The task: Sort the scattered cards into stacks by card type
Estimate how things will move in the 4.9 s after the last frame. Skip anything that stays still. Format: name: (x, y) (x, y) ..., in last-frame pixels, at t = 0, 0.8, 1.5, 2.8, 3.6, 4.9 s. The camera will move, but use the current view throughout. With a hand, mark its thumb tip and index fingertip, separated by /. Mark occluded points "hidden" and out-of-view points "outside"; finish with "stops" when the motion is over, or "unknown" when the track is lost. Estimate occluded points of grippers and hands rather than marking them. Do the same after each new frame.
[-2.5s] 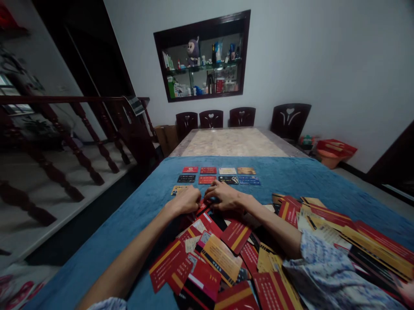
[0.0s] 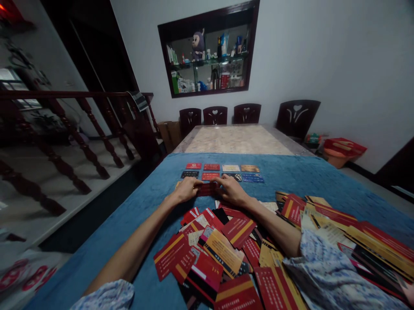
red card with white text: (206, 189) (208, 187) (209, 184) (212, 165) stops
left hand: (197, 189)/(205, 188) (200, 191)/(202, 186) (201, 192)/(203, 183) (204, 169)/(207, 167) stops
right hand: (219, 189)/(209, 182) (218, 194)/(211, 184) (217, 192)/(213, 179) (218, 171)/(218, 167) stops

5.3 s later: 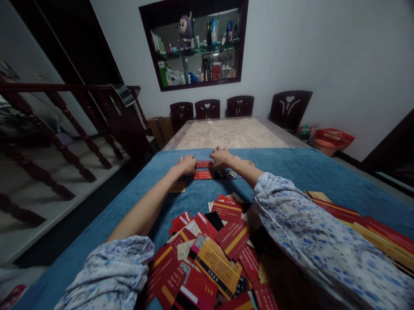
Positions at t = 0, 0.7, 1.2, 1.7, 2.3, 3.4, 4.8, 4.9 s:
cream card: hidden hidden hidden hidden (258, 208) (253, 193) (250, 187) (247, 188)
left hand: (192, 171)/(196, 166) (194, 181)/(202, 171) (213, 195)/(223, 187) (242, 218)/(246, 221) (248, 215)/(249, 219) (241, 195)/(246, 201) (241, 188)/(247, 188) (237, 188)/(244, 189)
right hand: (211, 166)/(212, 161) (225, 173)/(222, 168) (244, 188)/(241, 188) (257, 214)/(252, 215) (263, 212)/(256, 205) (268, 196)/(264, 198) (251, 185)/(248, 185) (252, 187)/(249, 187)

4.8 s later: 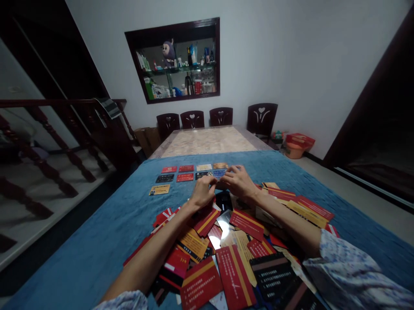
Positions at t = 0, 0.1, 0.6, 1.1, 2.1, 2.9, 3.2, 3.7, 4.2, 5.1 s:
cream card: (221, 183) (219, 185) (218, 184) (217, 183) (218, 178) (209, 168) (205, 164) stops
left hand: (214, 185)/(218, 185) (211, 186)/(216, 185) (206, 187)/(213, 181) (206, 185)/(213, 180) (208, 188)/(216, 175) (202, 174)/(205, 169) (197, 172)/(202, 166) (198, 170)/(201, 167) (198, 170)/(200, 172) (197, 171)/(200, 172)
right hand: (221, 182)/(220, 182) (223, 184)/(221, 184) (228, 183)/(222, 181) (227, 185)/(221, 178) (227, 182)/(222, 174) (217, 173)/(215, 165) (213, 168)/(212, 163) (210, 166)/(210, 165) (210, 168)/(209, 168) (209, 169)/(206, 168)

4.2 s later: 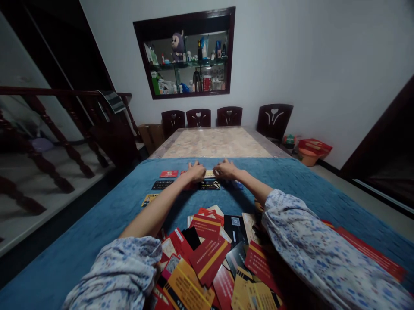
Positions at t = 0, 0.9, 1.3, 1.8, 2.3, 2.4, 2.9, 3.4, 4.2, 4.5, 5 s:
left hand: (202, 177)/(204, 179) (201, 178)/(204, 179) (198, 180)/(204, 178) (189, 201)/(202, 195) (192, 221)/(203, 228) (189, 224)/(203, 233) (184, 229)/(211, 223) (195, 223)/(208, 224) (205, 225)/(210, 224) (203, 222)/(212, 220) (201, 218)/(212, 214)
right hand: (216, 175)/(215, 175) (215, 177)/(212, 174) (218, 176)/(213, 172) (220, 190)/(215, 187) (212, 222)/(210, 219) (211, 225)/(210, 222) (215, 221)/(212, 218) (214, 231)/(216, 220) (216, 230)/(215, 219) (219, 227)/(215, 217) (224, 209)/(219, 210)

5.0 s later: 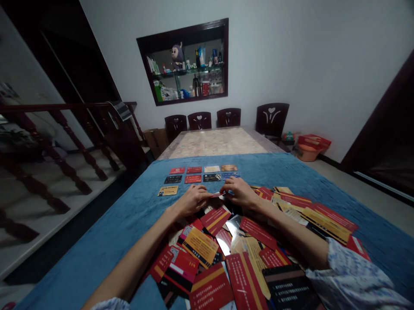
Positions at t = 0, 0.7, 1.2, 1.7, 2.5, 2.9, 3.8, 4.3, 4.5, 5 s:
dark red card with white text: (214, 195) (213, 194) (213, 195) (211, 192) (211, 191) (212, 190) (203, 180) (195, 172) (194, 168) (193, 168)
left hand: (207, 201)/(216, 198) (204, 194)/(213, 190) (206, 195)/(210, 194) (200, 194)/(206, 190) (201, 195)/(208, 189) (203, 199)/(209, 186) (194, 187)/(200, 178) (187, 177)/(192, 171) (186, 174)/(191, 168) (187, 173)/(191, 169)
right hand: (225, 194)/(221, 195) (218, 190)/(216, 190) (220, 191)/(215, 189) (220, 196)/(214, 188) (222, 195)/(214, 183) (222, 195)/(214, 182) (212, 187)/(210, 177) (203, 175)/(203, 169) (201, 173)/(202, 168) (200, 172)/(200, 169)

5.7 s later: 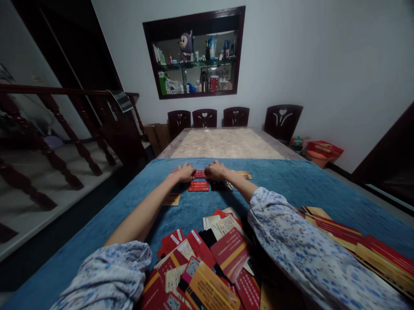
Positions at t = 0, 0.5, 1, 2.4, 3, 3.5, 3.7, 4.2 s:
left hand: (192, 177)/(194, 178) (191, 179)/(194, 178) (190, 179)/(193, 178) (234, 194)/(245, 185) (279, 218)/(292, 211) (322, 260)/(341, 264) (310, 247)/(328, 252) (315, 246)/(307, 243)
right hand: (206, 179)/(206, 175) (206, 179)/(205, 175) (206, 179)/(206, 175) (259, 191)/(255, 190) (323, 222)/(316, 220) (339, 242)/(328, 241) (337, 243)/(324, 241) (329, 248)/(311, 232)

